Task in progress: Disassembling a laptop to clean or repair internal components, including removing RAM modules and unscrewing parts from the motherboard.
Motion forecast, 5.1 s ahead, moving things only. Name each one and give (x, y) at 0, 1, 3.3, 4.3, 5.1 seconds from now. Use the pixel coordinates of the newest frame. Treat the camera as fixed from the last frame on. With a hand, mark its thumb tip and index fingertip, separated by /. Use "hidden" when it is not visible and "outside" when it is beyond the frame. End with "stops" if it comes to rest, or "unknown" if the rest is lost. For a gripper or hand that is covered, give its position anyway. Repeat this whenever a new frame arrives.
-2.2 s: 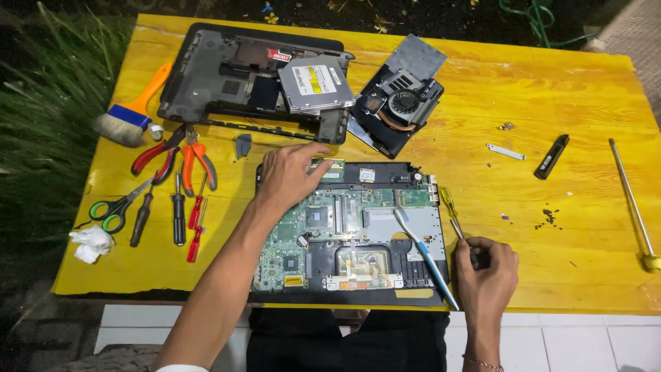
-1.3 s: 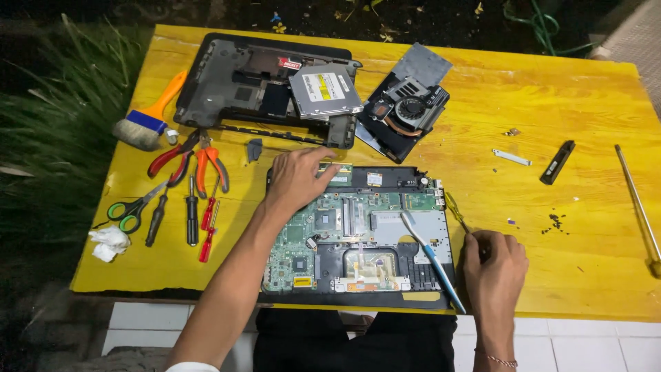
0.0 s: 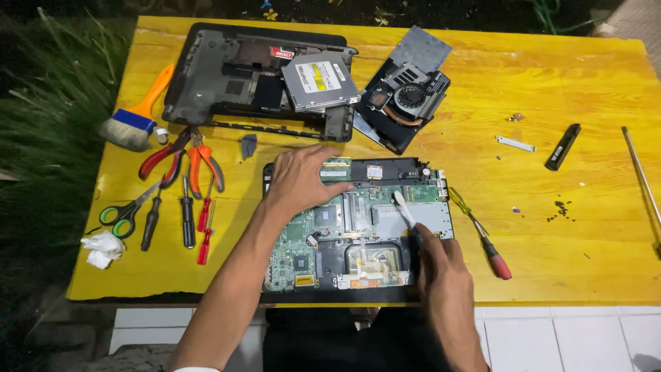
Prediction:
blue and white toothbrush: (417, 234) (400, 233) (641, 351) (433, 231) (443, 225)
right hand: (423, 254)/(419, 225) (410, 257)/(403, 224) (608, 334)/(593, 318) (439, 257)/(437, 219) (442, 247)/(445, 221)

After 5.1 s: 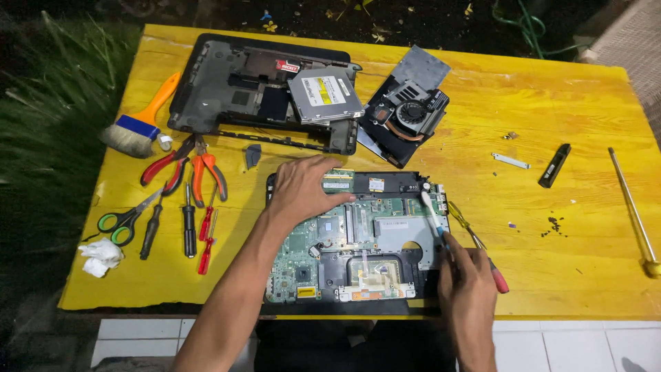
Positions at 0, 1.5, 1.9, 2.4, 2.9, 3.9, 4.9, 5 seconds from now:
blue and white toothbrush: (442, 238) (452, 225) (450, 222) (501, 229) (489, 230) stops
right hand: (441, 259)/(445, 234) (450, 239)/(454, 217) (453, 235)/(453, 214) (501, 242)/(510, 237) (498, 254)/(507, 244) (472, 245)/(488, 235) (467, 213)/(478, 209) (467, 213)/(477, 207)

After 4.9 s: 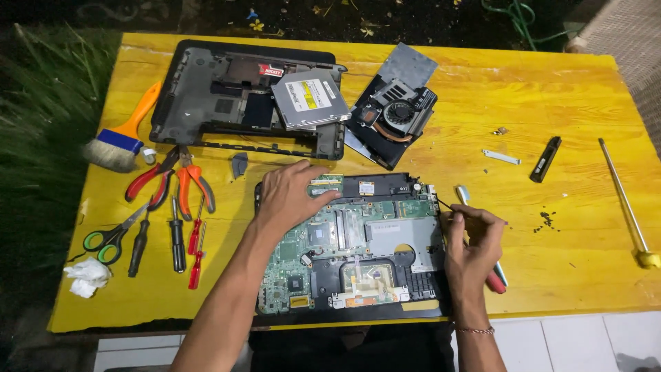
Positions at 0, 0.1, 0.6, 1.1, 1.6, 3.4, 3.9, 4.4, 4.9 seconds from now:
small yellow screwdriver: (454, 211) (454, 211) (455, 210) (454, 211) (457, 213) (473, 245) (519, 259) (558, 271) (499, 273)
small red-necked paste jar: hidden hidden hidden hidden hidden (535, 281) (541, 269) (477, 268) (399, 265)
right hand: (456, 216)/(467, 211) (456, 216)/(465, 209) (448, 213)/(453, 204) (451, 213)/(456, 205) (452, 215)/(459, 208) (493, 229)/(500, 209) (528, 261)/(558, 254) (549, 263)/(565, 261) (405, 265)/(411, 248)

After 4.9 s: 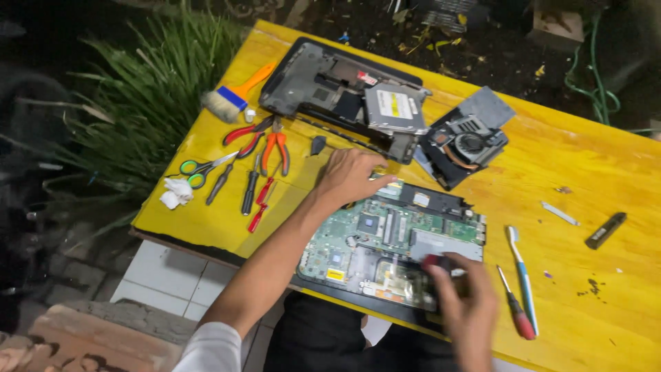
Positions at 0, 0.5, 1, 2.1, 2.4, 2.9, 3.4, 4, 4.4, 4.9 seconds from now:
small yellow screwdriver: (530, 307) (457, 279) (456, 286) (450, 319) (448, 329) (451, 326) hidden hidden hidden (486, 252)
small red-necked paste jar: (436, 265) (430, 263) (433, 269) (420, 313) (408, 299) (418, 293) (401, 280) (429, 224) (418, 206) (405, 188)
small round black jar lid: (450, 267) (436, 260) (437, 269) (427, 318) (422, 312) (422, 299) (427, 299) (502, 250) stops
left hand: (396, 179)/(387, 164) (430, 271)/(436, 253) (434, 282)/(434, 267) (407, 284)/(418, 305) (399, 290)/(397, 263) (412, 258)/(396, 303) (398, 266)/(394, 270) (415, 222)/(427, 213) (407, 223)/(420, 198) (398, 204)/(404, 182)
right hand: (440, 269)/(449, 257) (433, 263)/(438, 260) (434, 277)/(439, 270) (426, 322)/(429, 312) (413, 326)/(430, 286) (412, 319)/(431, 280) (433, 316)/(426, 296) (498, 257)/(512, 247) (524, 263)/(530, 257) (488, 258)/(489, 248)

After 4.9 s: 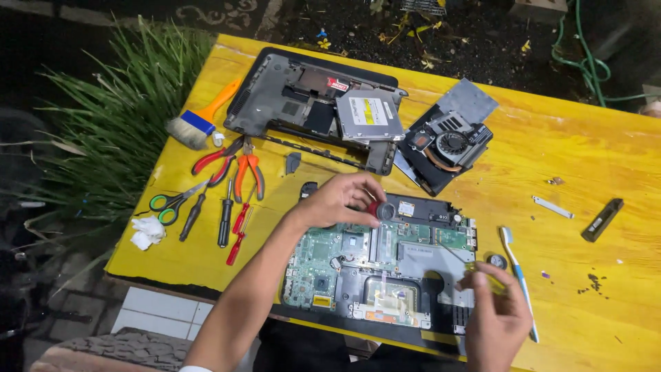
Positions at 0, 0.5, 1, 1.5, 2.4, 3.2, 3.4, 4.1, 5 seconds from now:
small yellow screwdriver: (475, 270) (427, 255) (506, 271) (496, 275) stops
small red-necked paste jar: (382, 211) (385, 225) (385, 216) (385, 212) (375, 198) (377, 194) (371, 189) (374, 189) (392, 208)
slim dark gray precision screwdriver: (193, 215) (193, 215) (193, 215) (193, 215) (193, 215) (164, 232) (212, 254) (458, 251) (452, 251)
left hand: (378, 226)/(384, 200) (375, 236)/(391, 218) (383, 232)/(388, 209) (385, 228)/(388, 205) (376, 205)/(376, 191) (375, 200)/(381, 181) (370, 194)/(371, 186) (375, 193)/(379, 181) (386, 219)/(402, 201)
right hand: (478, 275)/(478, 263) (420, 258)/(420, 246) (496, 264)/(505, 265) (374, 253)/(373, 237) (212, 237)/(211, 226) (167, 245)/(158, 239) (201, 264)/(201, 247) (450, 244)/(472, 251) (445, 254)/(464, 252)

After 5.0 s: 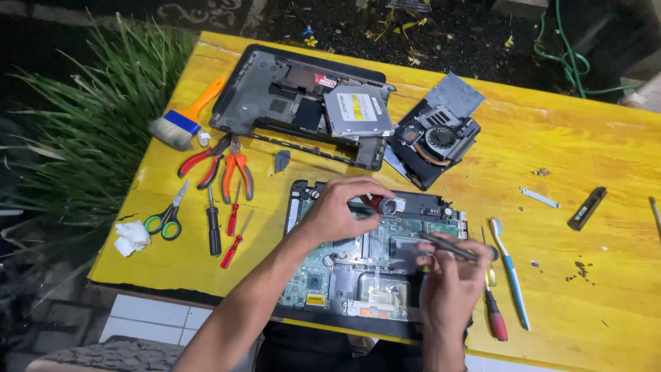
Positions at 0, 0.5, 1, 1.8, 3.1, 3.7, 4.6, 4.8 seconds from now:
small red-necked paste jar: (384, 205) (383, 204) (382, 205) (383, 205) (382, 204) (381, 204) (360, 177) (349, 166)
slim dark gray precision screwdriver: (445, 245) (443, 244) (417, 239) (413, 229) (420, 230) (419, 228) (432, 243) (399, 254)
left hand: (379, 215)/(394, 197) (378, 211)/(392, 195) (377, 212)/(394, 200) (386, 215)/(389, 197) (385, 215)/(384, 195) (382, 214)/(386, 196) (365, 185)/(362, 170) (356, 175)/(348, 161)
right hand: (439, 249)/(457, 246) (442, 247)/(453, 246) (417, 247)/(423, 238) (404, 239)/(411, 221) (415, 233)/(419, 223) (421, 229)/(423, 220) (438, 242)/(442, 238) (409, 250)/(415, 246)

